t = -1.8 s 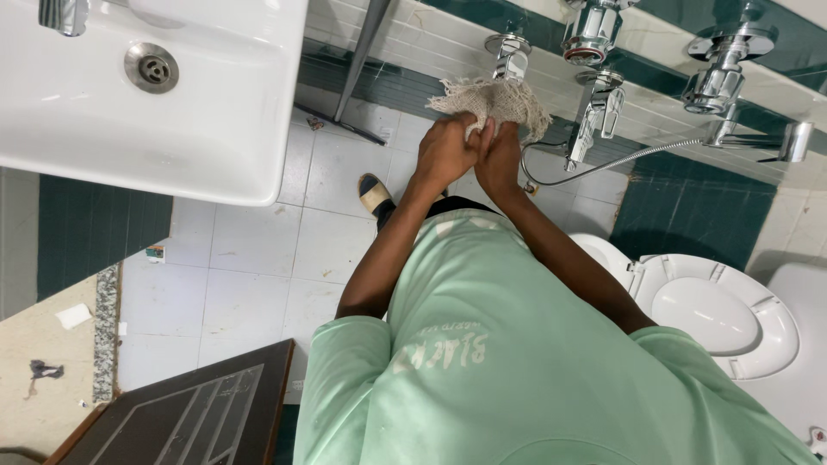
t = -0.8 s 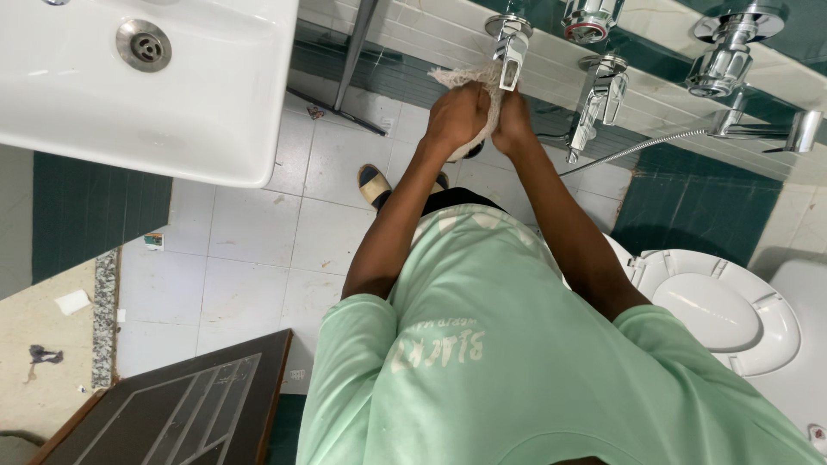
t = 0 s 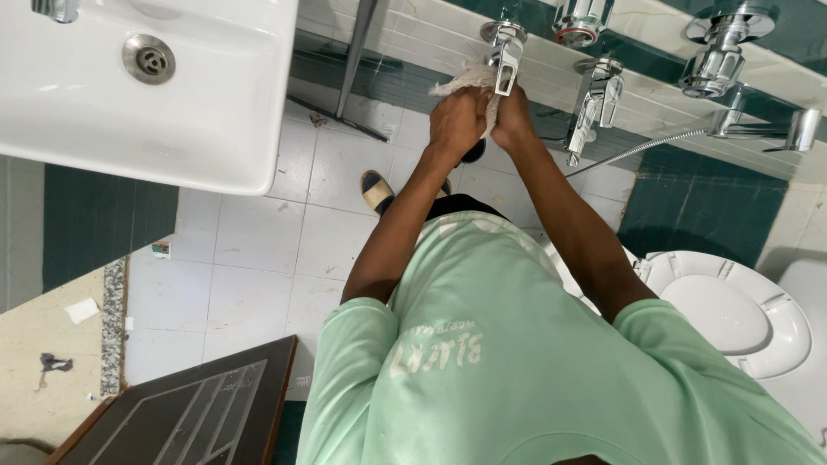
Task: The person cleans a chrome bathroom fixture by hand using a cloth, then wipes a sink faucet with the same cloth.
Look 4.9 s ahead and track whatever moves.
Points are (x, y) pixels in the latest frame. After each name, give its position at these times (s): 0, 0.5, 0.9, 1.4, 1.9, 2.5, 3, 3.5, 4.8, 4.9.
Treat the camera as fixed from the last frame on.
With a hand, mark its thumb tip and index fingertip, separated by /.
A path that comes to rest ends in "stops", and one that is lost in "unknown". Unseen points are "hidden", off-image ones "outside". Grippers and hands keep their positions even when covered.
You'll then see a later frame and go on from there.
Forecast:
beige woven cleaning cloth: (481, 88) (493, 125) (513, 101) (522, 74) (515, 84) (556, 179) (619, 37) (626, 11) outside outside
left hand: (486, 97)/(479, 103) (489, 112)/(480, 107) (504, 139)/(491, 149) (518, 130)/(523, 124) (512, 160)/(501, 167) (540, 170)/(525, 172) (592, 67)/(588, 26) (578, 53)/(575, 8) (557, 72)/(557, 53) (552, 69)/(559, 17)
right hand: (504, 76)/(490, 82) (512, 94)/(499, 94) (522, 54)/(524, 31) (459, 92)/(456, 87) (529, 73)/(534, 47) (603, 149)/(591, 146) (598, 60)/(625, 27) (626, 35)/(649, 9) (610, 7)/(606, 4) (627, 27)/(619, 11)

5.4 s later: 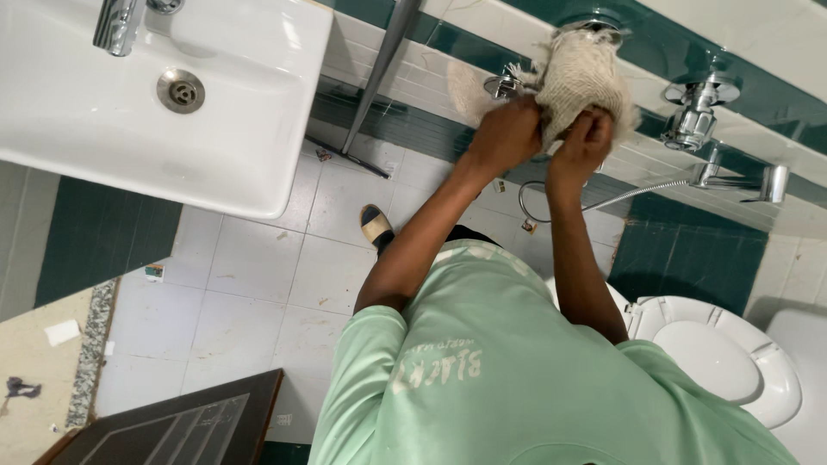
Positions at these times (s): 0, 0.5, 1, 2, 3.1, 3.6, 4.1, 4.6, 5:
beige woven cleaning cloth: (581, 80) (533, 155) (598, 104) (602, 27) (563, 110) (678, 92) (682, 114) (654, 91) (579, 56)
left hand: (543, 132)/(542, 117) (539, 181)/(544, 172) (552, 138)/(553, 108) (578, 81)/(595, 39) (541, 138)/(531, 119) (542, 168)/(555, 161) (572, 164)/(556, 112) (535, 63)/(534, 37) (534, 40)/(535, 31)
right hand: (580, 113)/(577, 111) (580, 125)/(594, 116) (632, 115)/(624, 111) (614, 73)/(625, 65) (595, 105)/(593, 99) (693, 150)/(687, 160) (697, 173)/(709, 133) (683, 125)/(698, 126) (556, 65)/(587, 48)

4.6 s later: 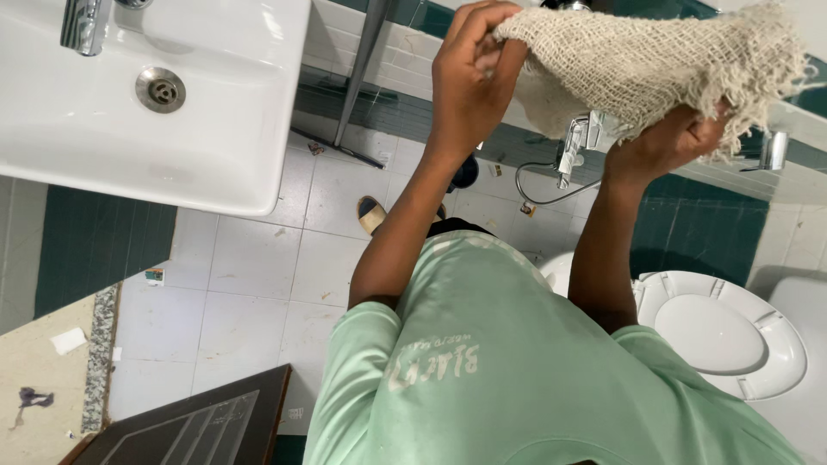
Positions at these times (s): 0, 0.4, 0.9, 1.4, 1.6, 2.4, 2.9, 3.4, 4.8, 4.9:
beige woven cleaning cloth: (646, 67) (567, 34) (574, 36) (559, 32) (564, 29) (559, 32) (544, 56) (552, 47) (479, 114) (474, 114)
left hand: (522, 43)/(521, 15) (521, 19)/(522, 10) (512, 34)/(525, 62) (590, 72)/(612, 40) (595, 59)/(605, 24) (520, 44)/(522, 25) (498, 60)/(502, 63) (535, 67)/(515, 58) (467, 131)/(458, 122) (462, 132)/(450, 123)
right hand: (675, 102)/(691, 102) (544, 44)/(575, 25) (527, 30)/(548, 22) (594, 73)/(565, 50) (602, 71)/(577, 62) (534, 27)/(542, 9) (511, 52)/(527, 40) (540, 70)/(545, 52) (481, 124)/(484, 110) (476, 127)/(482, 110)

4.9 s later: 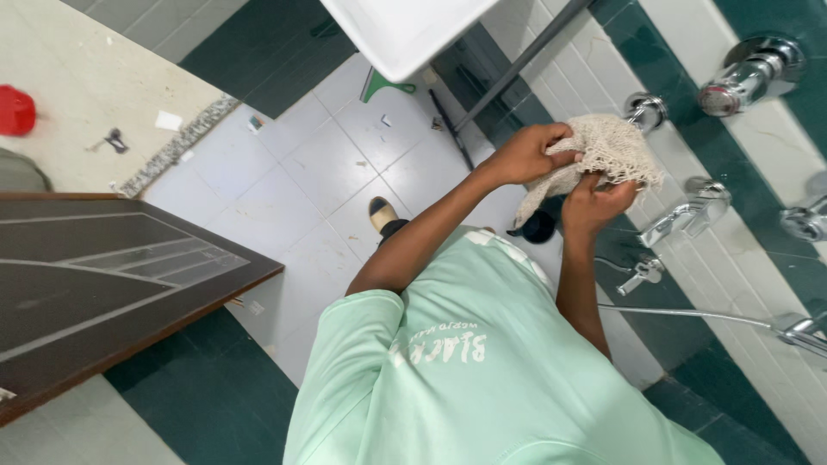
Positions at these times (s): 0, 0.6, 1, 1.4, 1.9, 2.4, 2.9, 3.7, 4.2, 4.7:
beige woven cleaning cloth: (598, 152) (467, 78) (395, 37) outside outside outside outside outside outside outside
left hand: (577, 158)/(572, 148) (440, 97)/(428, 80) (364, 63)/(348, 42) outside outside outside outside outside (427, 35)/(426, 22) outside
right hand: (593, 167)/(608, 156) (466, 89)/(470, 75) (386, 42)/(393, 27) outside outside outside outside outside outside (433, 13)/outside

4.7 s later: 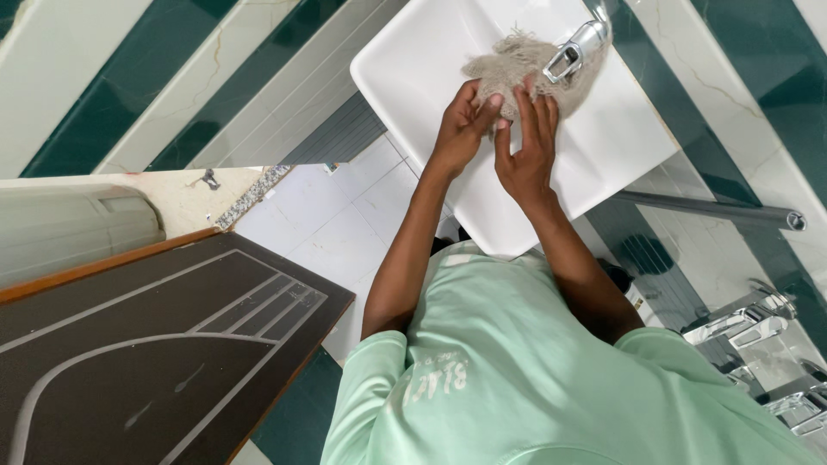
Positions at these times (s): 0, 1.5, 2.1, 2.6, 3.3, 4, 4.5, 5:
beige woven cleaning cloth: (527, 75) (565, 78) (532, 62) (554, 64) (559, 114) (558, 108) (538, 123) (549, 139)
left hand: (498, 97)/(500, 83) (560, 126)/(547, 66) (510, 66)/(500, 35) (524, 90)/(518, 53) (502, 126)/(505, 112) (555, 113)/(551, 63) (546, 95)/(519, 112) (558, 119)/(531, 91)
right hand: (503, 120)/(518, 87) (597, 96)/(608, 86) (547, 7)/(557, 26) (578, 46)/(594, 19) (516, 132)/(515, 106) (558, 124)/(566, 101) (544, 119)/(555, 91) (560, 136)/(566, 121)

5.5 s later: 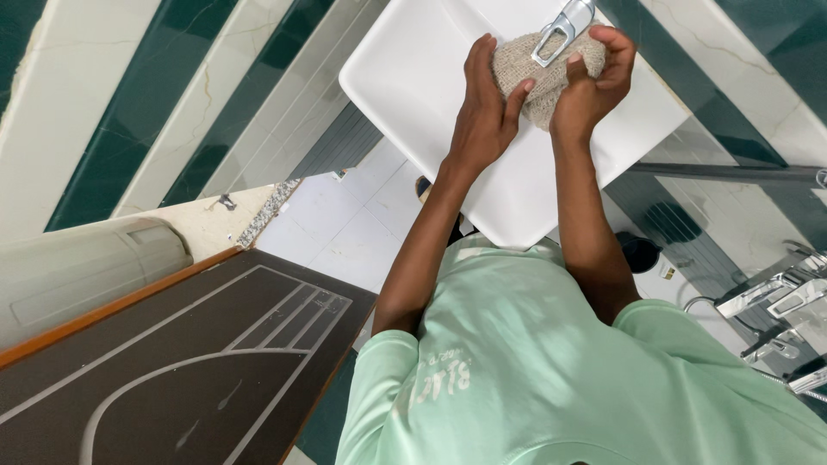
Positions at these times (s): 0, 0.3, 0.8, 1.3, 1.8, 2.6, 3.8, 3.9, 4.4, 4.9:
beige woven cleaning cloth: (543, 75) (521, 76) (528, 96) (545, 65) (518, 86) (553, 66) (479, 114) (479, 130) (538, 57) (524, 58)
left hand: (530, 82)/(491, 40) (509, 56)/(495, 48) (526, 31)/(530, 27) (536, 85)/(505, 48) (516, 50)/(513, 36) (535, 66)/(530, 23) (465, 142)/(465, 94) (457, 156)/(463, 110) (505, 117)/(489, 95) (480, 118)/(477, 112)
right hand: (569, 58)/(593, 38) (534, 75)/(554, 67) (552, 85)/(564, 81) (578, 51)/(595, 43) (542, 73)/(541, 67) (570, 53)/(580, 48) (479, 140)/(474, 118) (480, 150)/(474, 135) (577, 18)/(583, 10) (574, 19)/outside

